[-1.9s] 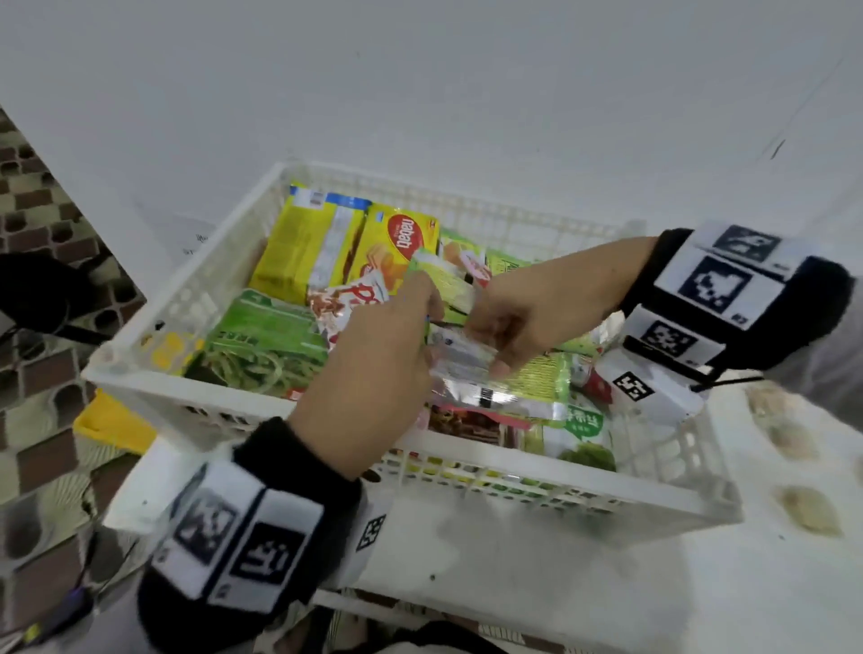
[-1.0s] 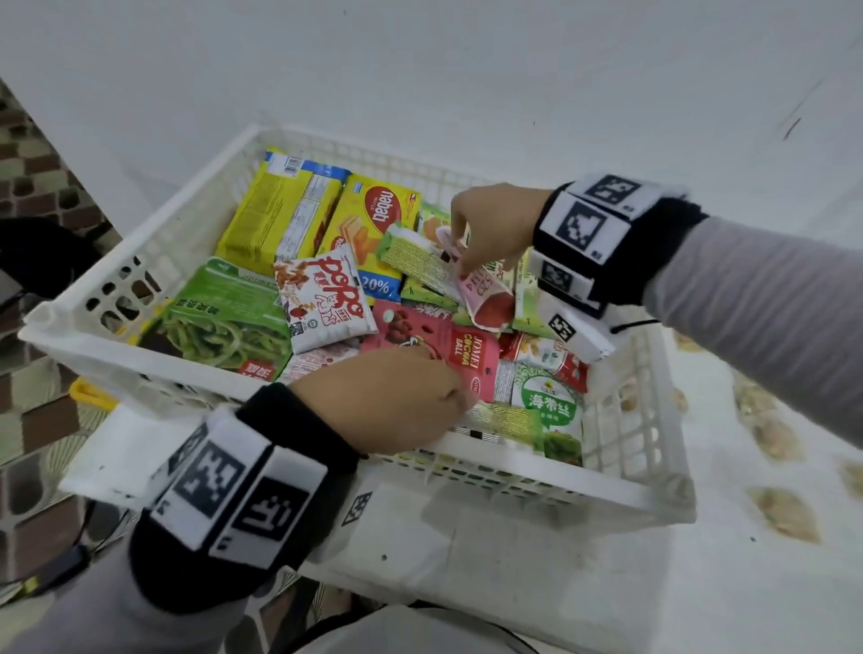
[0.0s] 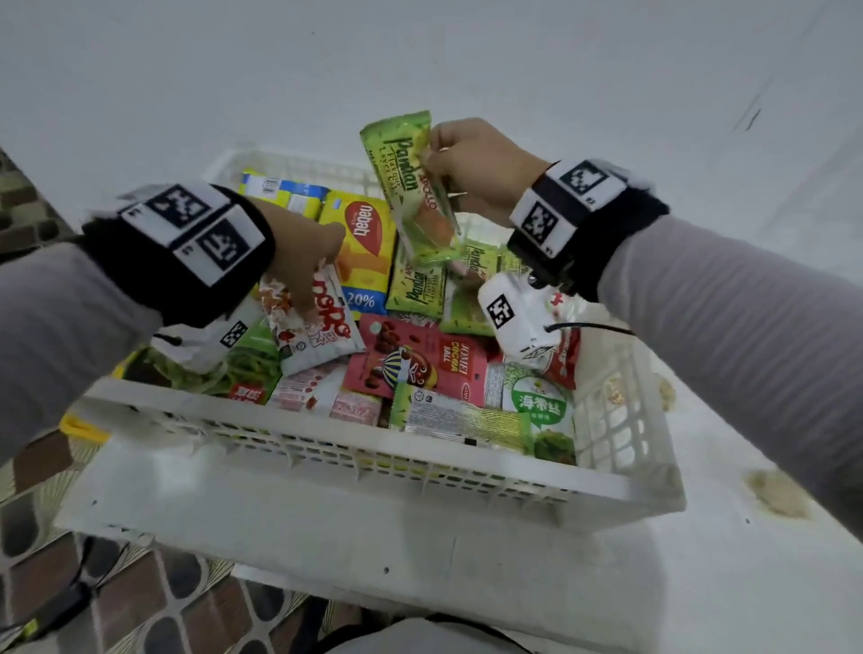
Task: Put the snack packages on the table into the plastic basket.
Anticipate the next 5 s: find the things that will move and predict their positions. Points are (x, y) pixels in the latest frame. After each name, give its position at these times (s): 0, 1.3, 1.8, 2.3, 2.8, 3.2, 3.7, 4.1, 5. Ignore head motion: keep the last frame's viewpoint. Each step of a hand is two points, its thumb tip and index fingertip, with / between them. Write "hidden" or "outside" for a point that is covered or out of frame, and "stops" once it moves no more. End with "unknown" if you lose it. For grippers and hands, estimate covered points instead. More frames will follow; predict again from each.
green Pandan cake packet: (410, 186) (475, 380) stops
white and red Popo packet: (313, 321) (559, 365) (536, 398) (546, 421) stops
pink cone-shaped snack packet: hidden hidden (441, 284) (441, 284) (441, 284) (453, 278) (443, 311) (450, 328) (450, 328)
left hand: (320, 319)/(325, 254) (510, 345)/(486, 346) (457, 415)/(473, 384) (453, 401)/(460, 377) (447, 335)/(415, 345) (427, 256)/(449, 229) (403, 290)/(416, 288) (418, 278)/(414, 226) (483, 230)/(476, 177)
right hand: (428, 167)/(434, 170) (577, 334)/(544, 314) (552, 359)/(544, 360) (499, 417)/(507, 382) (504, 333)/(508, 333) (442, 303)/(461, 277) (472, 303)/(446, 303) (474, 280)/(476, 254) (510, 247)/(528, 223)

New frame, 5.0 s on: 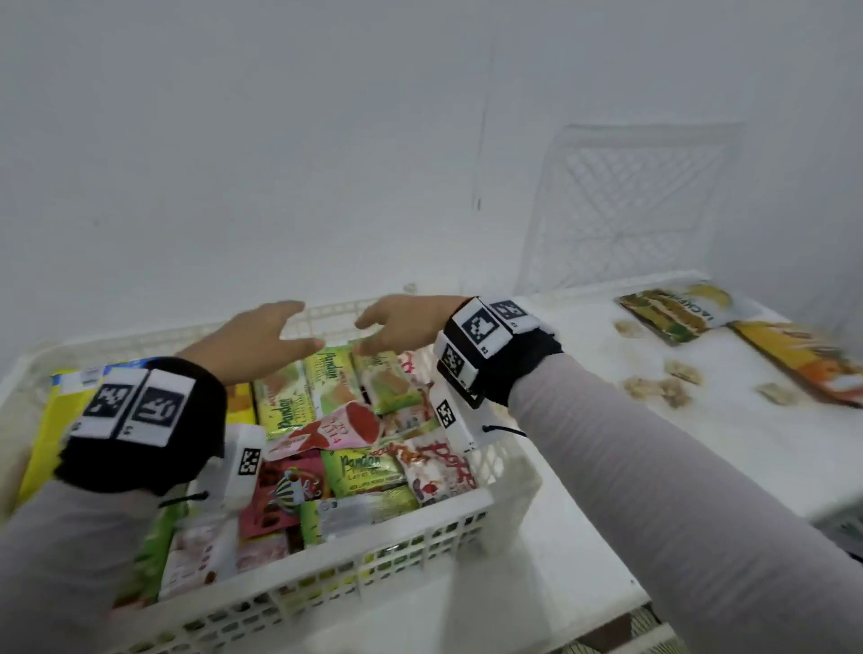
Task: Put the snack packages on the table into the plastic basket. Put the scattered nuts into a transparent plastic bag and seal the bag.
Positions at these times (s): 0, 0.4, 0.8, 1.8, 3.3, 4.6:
jackfruit chips pouch: (685, 309) (685, 309) (685, 309) (661, 319) (603, 343) (539, 282)
left hand: (325, 340)/(303, 299) (476, 242)/(476, 211) (637, 284)/(633, 265) (677, 314)/(687, 314) (624, 249)/(623, 280) (544, 307)/(547, 250)
right hand: (351, 346)/(359, 321) (536, 267)/(523, 251) (688, 288)/(676, 272) (754, 285)/(749, 293) (664, 232)/(638, 234) (537, 307)/(518, 307)

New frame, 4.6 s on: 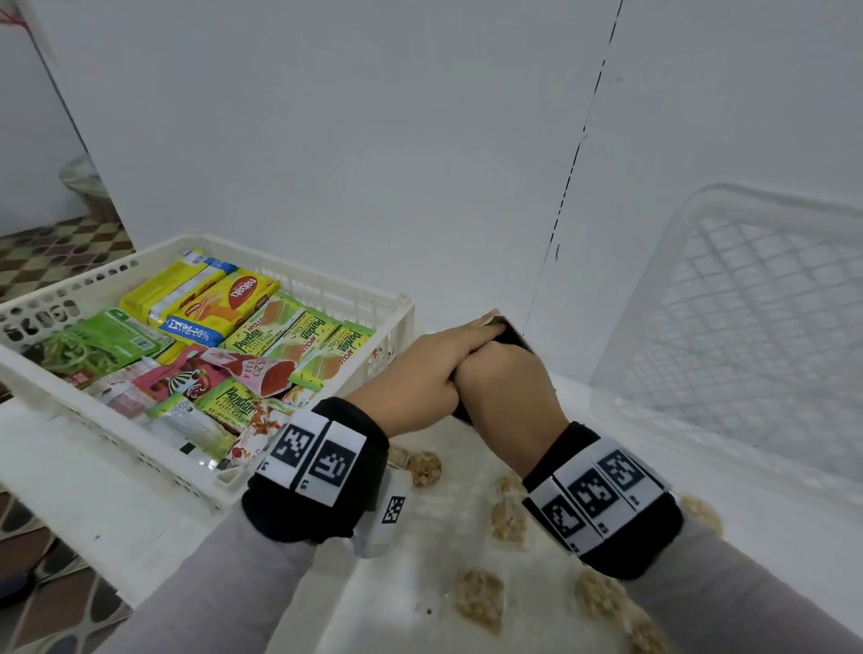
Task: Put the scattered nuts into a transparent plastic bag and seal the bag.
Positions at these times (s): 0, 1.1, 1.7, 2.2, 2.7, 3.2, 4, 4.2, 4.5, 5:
jackfruit chips pouch: (496, 353) (484, 363) (459, 408) stops
transparent plastic bag: hidden (501, 342) (519, 418) (489, 449) (448, 485) (423, 488) (361, 427) (363, 433) (369, 429) (373, 441)
small wrapped nut cluster: (398, 458) (398, 458) (398, 458) (398, 458) (398, 458) (398, 458) (398, 458) (407, 455) (421, 450) (378, 426)
left hand: (444, 374)/(503, 318) (442, 365)/(487, 318) (478, 466)/(463, 376) (491, 498)/(486, 450) (478, 513)/(477, 484) (394, 478)/(397, 466) (313, 449)/(330, 412) (321, 456)/(334, 410) (327, 457)/(344, 404) (361, 454)/(382, 413)
right hand: (461, 375)/(461, 368) (548, 326)/(515, 326) (580, 393)/(588, 372) (560, 428)/(571, 396) (443, 465)/(462, 441) (441, 481)/(449, 452) (404, 450)/(391, 435) (387, 484)/(367, 455) (424, 458)/(411, 437) (400, 421)/(380, 412)

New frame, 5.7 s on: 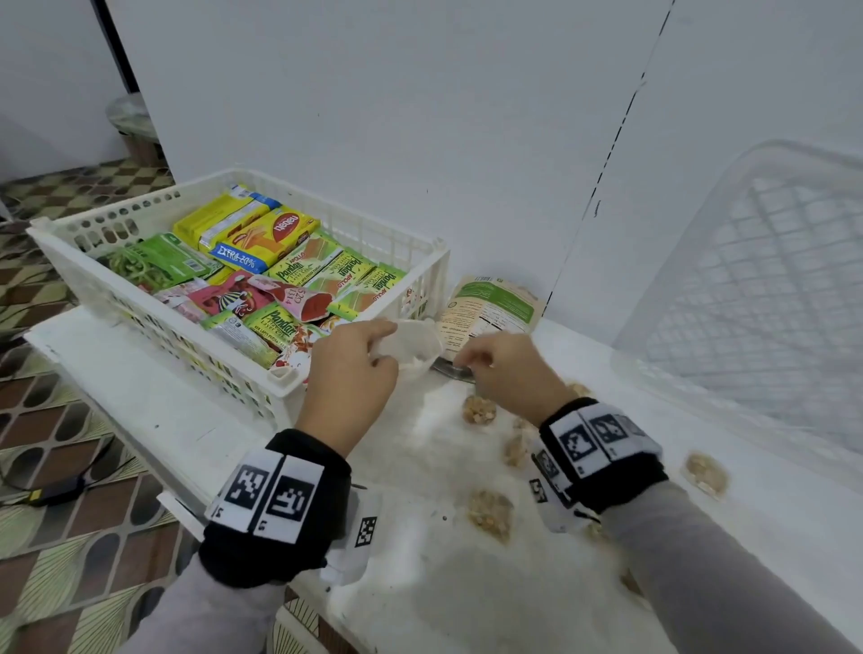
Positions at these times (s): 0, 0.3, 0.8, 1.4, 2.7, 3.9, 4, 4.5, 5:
transparent plastic bag: (409, 351) (426, 357) (463, 369) (485, 393) (483, 388) (512, 410) (511, 408) (494, 425) (491, 400)
small wrapped nut cluster: (479, 409) (491, 377) (511, 326) hidden hidden hidden hidden hidden hidden
small wrapped nut cluster: outside outside outside outside outside (745, 607) (736, 595) hidden hidden
left hand: (381, 358)/(392, 320) (402, 366)/(416, 324) (444, 378)/(450, 336) (467, 390)/(497, 375) (474, 386)/(494, 357) (495, 402)/(515, 367) (493, 405)/(514, 369) (495, 425)/(538, 412) (467, 399)/(485, 359)
right hand: (486, 359)/(455, 358) (474, 424)/(464, 401) (523, 337)/(527, 309) (476, 399)/(468, 368) (488, 381)/(495, 381) outside (720, 590)/(742, 612) (489, 395)/(494, 393) (583, 383)/(585, 359)

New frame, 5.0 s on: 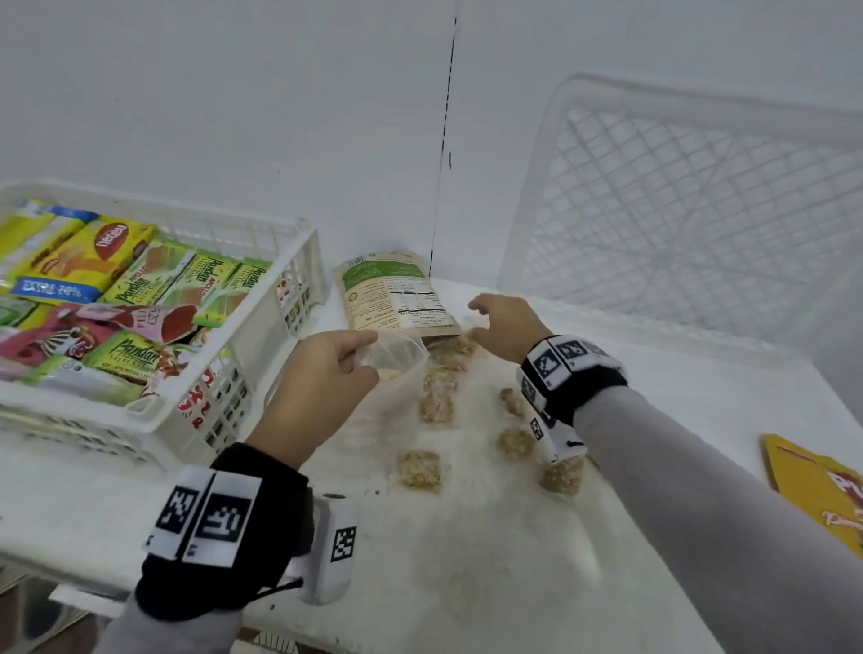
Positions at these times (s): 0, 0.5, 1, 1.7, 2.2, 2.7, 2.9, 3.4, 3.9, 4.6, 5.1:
transparent plastic bag: (391, 367) (387, 368) (379, 370) (376, 375) (373, 413) (404, 482) (411, 480) (425, 459) (440, 459) (440, 456) (446, 459)
small wrapped nut cluster: (458, 347) (434, 337) (403, 325) hidden hidden hidden hidden hidden hidden hidden hidden
left hand: (366, 372)/(375, 329) (362, 371)/(372, 325) (366, 372)/(381, 332) (373, 376)/(379, 336) (386, 384)/(359, 323) (434, 471)/(442, 453) (447, 459)/(457, 455) (436, 419)/(451, 416) (410, 405)/(426, 408) (399, 404)/(408, 412) (430, 405)/(434, 408)
right hand: (474, 328)/(472, 306) (479, 368)/(483, 353) (379, 339)/(385, 304) (379, 389)/(380, 396) (376, 357)/(392, 367) (399, 411)/(370, 419) (437, 417)/(391, 403) (456, 406)/(459, 374) (487, 407)/(478, 419) (480, 401)/(476, 407) (471, 407)/(472, 418)

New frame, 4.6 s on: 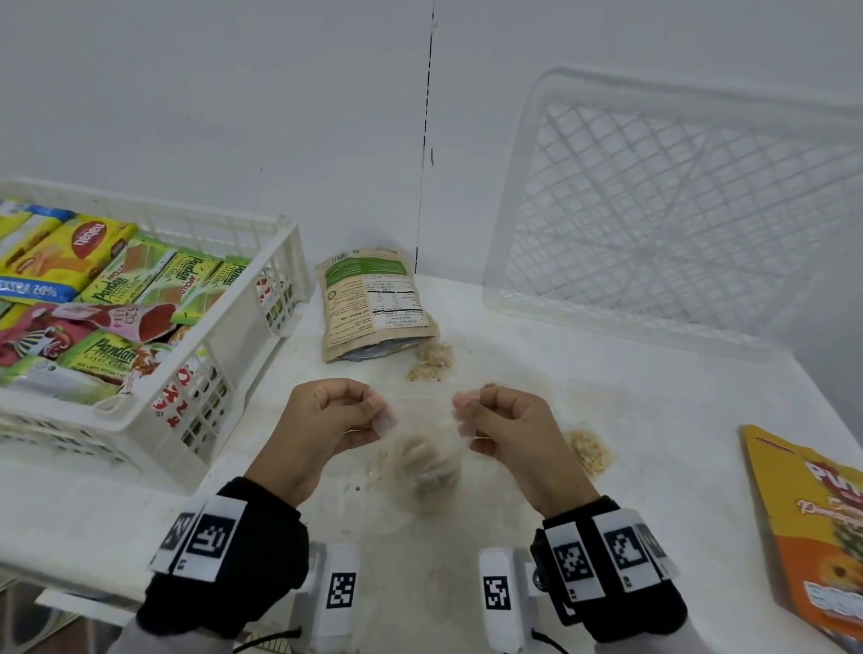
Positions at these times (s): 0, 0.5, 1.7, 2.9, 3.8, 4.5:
jackfruit chips pouch: (374, 305) (374, 305) (374, 305) (358, 297) (356, 259) (338, 272)
transparent plastic bag: (419, 452) (426, 454) (361, 457) (306, 480) stops
left hand: (377, 400)/(386, 408) (408, 400)/(412, 404) (336, 385)/(349, 391) (350, 340)/(342, 327) (333, 279)/(365, 240) (319, 291)/(346, 257)
right hand: (458, 396)/(455, 402) (449, 402)/(450, 413) (372, 435)/(368, 436) (407, 336)/(412, 314) (370, 272)/(353, 265) (360, 278)/(343, 269)

